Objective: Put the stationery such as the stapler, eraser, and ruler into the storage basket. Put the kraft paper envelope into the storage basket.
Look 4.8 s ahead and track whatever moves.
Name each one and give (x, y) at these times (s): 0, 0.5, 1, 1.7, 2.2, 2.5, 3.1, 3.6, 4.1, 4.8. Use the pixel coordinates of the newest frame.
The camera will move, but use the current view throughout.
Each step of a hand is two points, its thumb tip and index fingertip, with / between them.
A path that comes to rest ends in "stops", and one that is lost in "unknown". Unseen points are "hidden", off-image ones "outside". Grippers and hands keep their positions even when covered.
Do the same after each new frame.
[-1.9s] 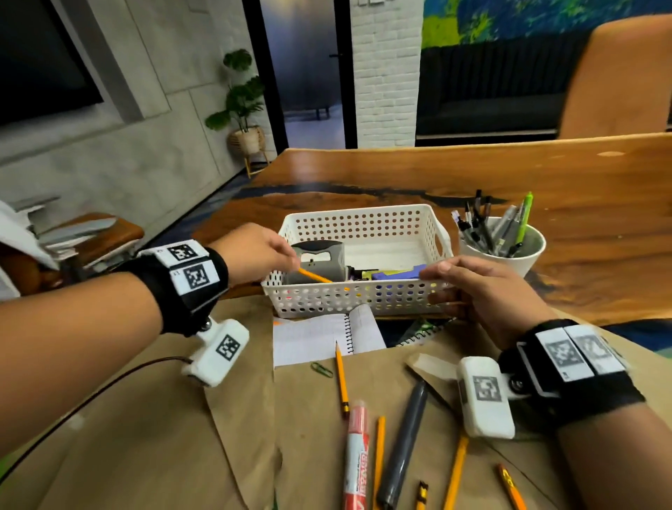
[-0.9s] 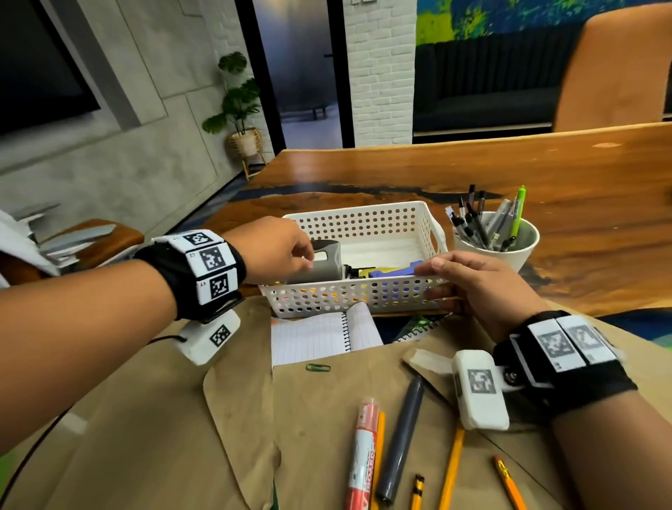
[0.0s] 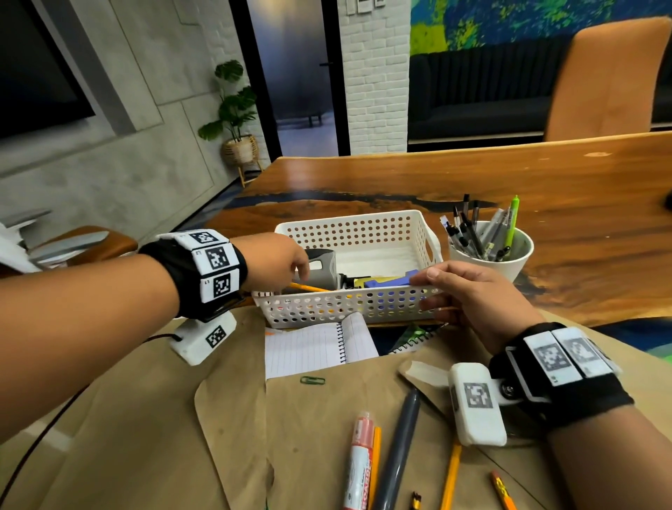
short yellow pencil: (310, 288) (339, 276) hidden hidden hidden hidden hidden hidden hidden hidden
red and white marker: (359, 466) (359, 466) (359, 466) (346, 467) (322, 270) (314, 292) stops
kraft paper envelope: (168, 426) (168, 426) (168, 426) (168, 426) (168, 426) (168, 426) (172, 438) (182, 439) (289, 166) (362, 149)
left hand: (290, 276)/(304, 284) (302, 271)/(305, 275) (334, 278)/(317, 292) (365, 401)/(353, 405) (297, 258)/(311, 257) (309, 271)/(310, 274) (115, 359)/(121, 350) (85, 416)/(105, 391) (130, 316)/(142, 316) (170, 335)/(185, 330)
right hand: (427, 270)/(414, 280) (426, 270)/(413, 280) (426, 270)/(415, 279) (427, 271)/(414, 280) (427, 272)/(413, 280) (428, 271)/(413, 280) (381, 243)/(374, 256) (240, 386)/(262, 355) (358, 173)/(351, 170) (391, 164)/(402, 165)

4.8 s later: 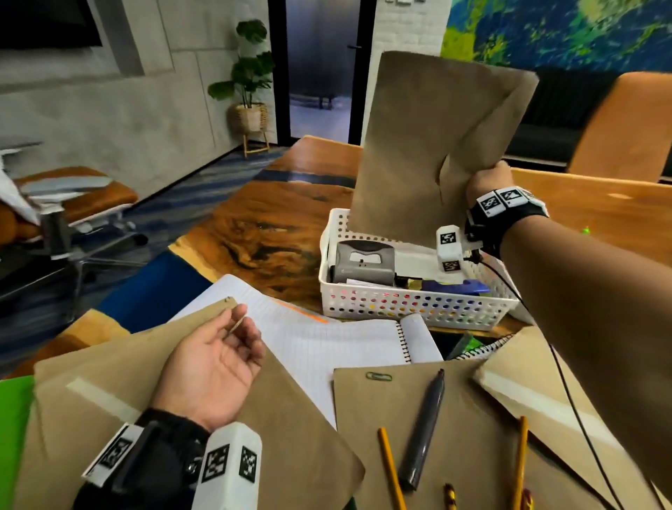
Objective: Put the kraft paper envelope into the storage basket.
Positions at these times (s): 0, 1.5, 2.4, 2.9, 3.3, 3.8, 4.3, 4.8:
kraft paper envelope: (433, 149) (420, 237) (420, 237) (420, 237) (420, 237) hidden hidden hidden
kraft paper envelope: hidden outside (580, 279) (539, 206) (441, 59) (442, 189) (434, 200) (438, 235)
left hand: (233, 308)/(249, 305) (397, 335)/(409, 335) (415, 251)/(424, 225) (366, 221)/(380, 213) (329, 118)/(337, 98) (358, 206)/(352, 203) (345, 207)/(334, 203) (345, 216)/(339, 211)
right hand: (466, 172)/(470, 173) outside/(663, 416) (579, 245)/(608, 203) (539, 225)/(529, 206) (454, 276)/(451, 279) (441, 278)/(440, 283) stops

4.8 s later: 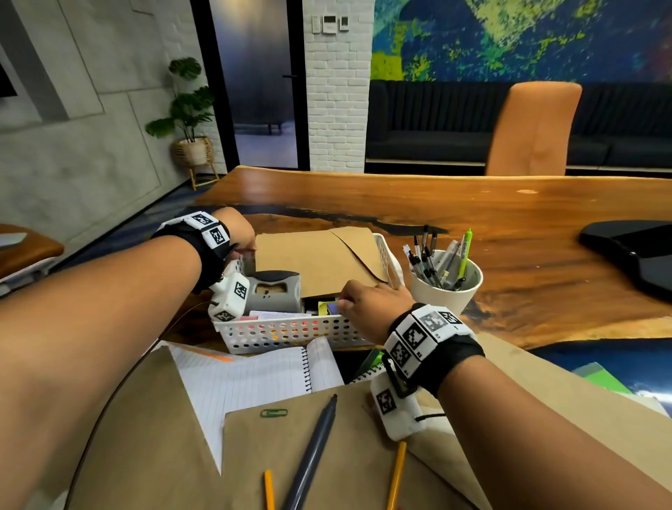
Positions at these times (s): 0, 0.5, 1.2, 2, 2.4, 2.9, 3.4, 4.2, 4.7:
kraft paper envelope: (315, 260) (303, 232) (311, 213) (273, 272) (273, 272) (273, 272) (273, 272) (273, 272) hidden
kraft paper envelope: hidden hidden hidden outside outside (131, 420) (262, 273) (307, 135) (321, 204)
taped kraft paper envelope: (142, 442) (142, 442) (142, 442) (142, 442) outside (184, 278) (184, 254) (172, 269) (177, 263)
left hand: (253, 247)/(250, 241) (256, 227)/(257, 223) (259, 248)/(256, 253) (114, 400)/(117, 359) (96, 396)/(101, 373) (45, 243)/(76, 219) (148, 339)/(157, 328) (142, 354)/(135, 344) (144, 347)/(143, 345)
right hand: (340, 296)/(344, 302) (336, 299)/(341, 302) (340, 298)/(337, 301) (340, 299)/(339, 304) (342, 298)/(340, 302) (340, 300)/(338, 303) (300, 251)/(304, 265) (374, 158)/(372, 151) (361, 219)/(368, 211)

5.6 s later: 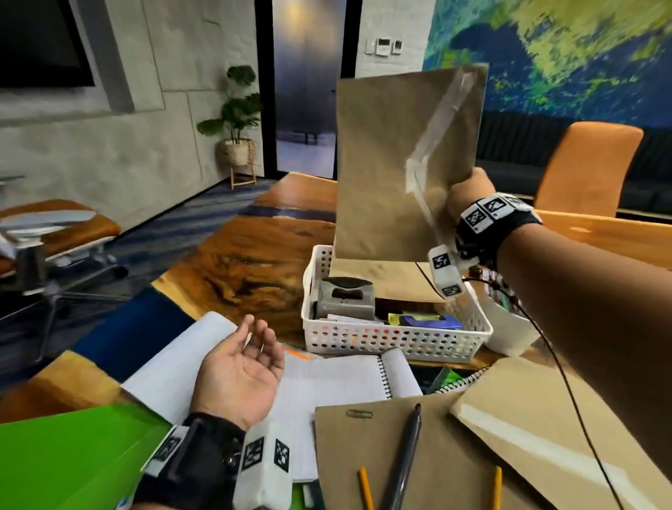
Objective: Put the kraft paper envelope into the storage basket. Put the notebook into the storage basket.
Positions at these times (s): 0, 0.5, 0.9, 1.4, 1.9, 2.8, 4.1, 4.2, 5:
taped kraft paper envelope: (404, 168) (379, 246) (404, 236) (460, 214) stops
green steno notebook: (352, 380) (352, 380) (352, 380) (352, 380) (344, 377) (390, 304) (365, 268) (371, 267) (403, 266)
left hand: (253, 322)/(259, 313) (254, 323)/(259, 314) (254, 323)/(260, 314) (292, 307)/(310, 302) (309, 407)/(316, 354) (354, 264)/(371, 261) (308, 249)/(308, 239) (316, 244)/(317, 236) (385, 234)/(382, 235)
right hand: (451, 189)/(454, 185) (418, 259)/(446, 226) unknown

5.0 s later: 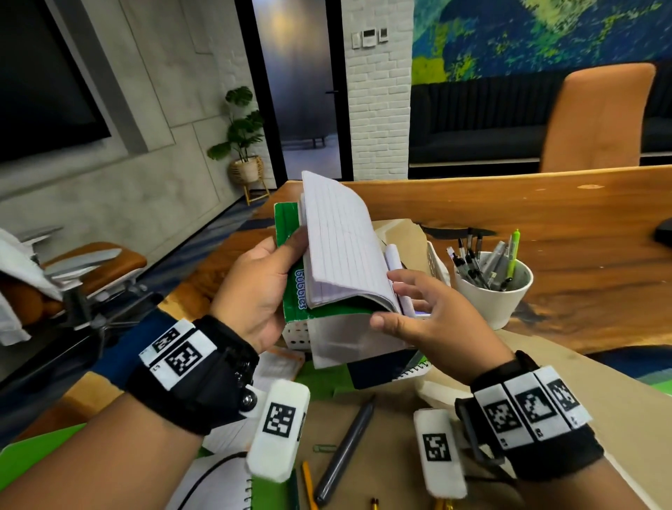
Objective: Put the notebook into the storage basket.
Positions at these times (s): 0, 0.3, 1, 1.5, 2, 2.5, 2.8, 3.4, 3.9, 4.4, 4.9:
green steno notebook: (338, 258) (364, 270) (245, 135) (184, 210) (286, 150) (367, 255) (365, 258) (359, 243) (352, 257) (355, 257) (361, 260)
left hand: (309, 232)/(319, 232) (274, 258)/(289, 258) (227, 178)/(208, 153) (199, 158)/(168, 140) (247, 194)/(258, 172) (335, 228)/(348, 222) (343, 239)/(338, 225) (334, 234)/(333, 224) (328, 247)/(331, 239) (324, 239)/(335, 240) (333, 237)/(337, 230)
right hand: (373, 319)/(385, 269) (432, 268)/(415, 268) (334, 50)/(331, 77) (278, 161)/(287, 148) (358, 159)/(367, 158) (364, 322)/(383, 308) (364, 333)/(380, 307) stops

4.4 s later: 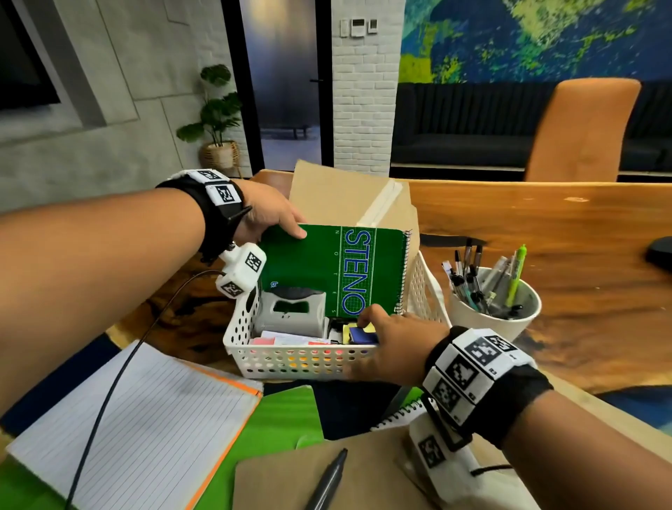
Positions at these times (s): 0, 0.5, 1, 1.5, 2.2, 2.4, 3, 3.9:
green steno notebook: (334, 270) (341, 272) (345, 274) (327, 287) stops
orange spiral notebook: (142, 426) (142, 426) (142, 426) (147, 434) (112, 353) (217, 323) (272, 372) (303, 367)
left hand: (298, 241)/(310, 243) (308, 238)/(313, 230) (309, 250)/(306, 207) (180, 357)/(161, 348) (19, 309)/(57, 267) (134, 324)/(160, 295) (150, 333)/(219, 333) (180, 387)/(233, 369)
right hand: (342, 367)/(361, 327) (340, 366)/(360, 326) (342, 365)/(361, 326) (341, 367)/(361, 329) (347, 322)/(352, 305) (378, 275)/(353, 260) (371, 326)/(368, 316) (381, 301)/(439, 213)

